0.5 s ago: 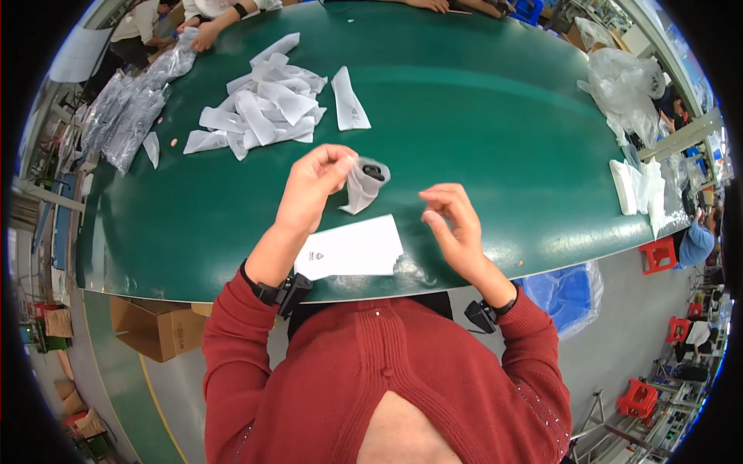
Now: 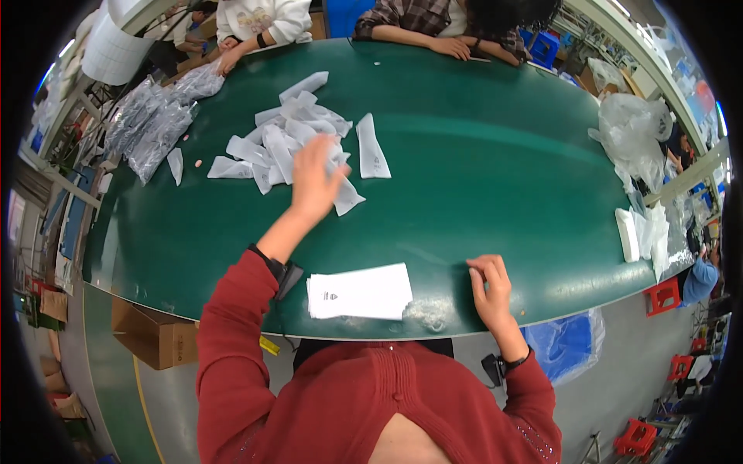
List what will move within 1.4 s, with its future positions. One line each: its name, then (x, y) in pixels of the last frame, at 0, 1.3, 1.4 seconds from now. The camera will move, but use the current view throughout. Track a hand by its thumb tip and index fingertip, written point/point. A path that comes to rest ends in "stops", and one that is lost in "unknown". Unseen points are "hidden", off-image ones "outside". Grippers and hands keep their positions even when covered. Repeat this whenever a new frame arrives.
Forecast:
pile of white sleeved items: (282, 137) (248, 124) (246, 122)
left hand: (342, 163)/(335, 139) (256, 181)/(241, 155) (251, 179)/(238, 154)

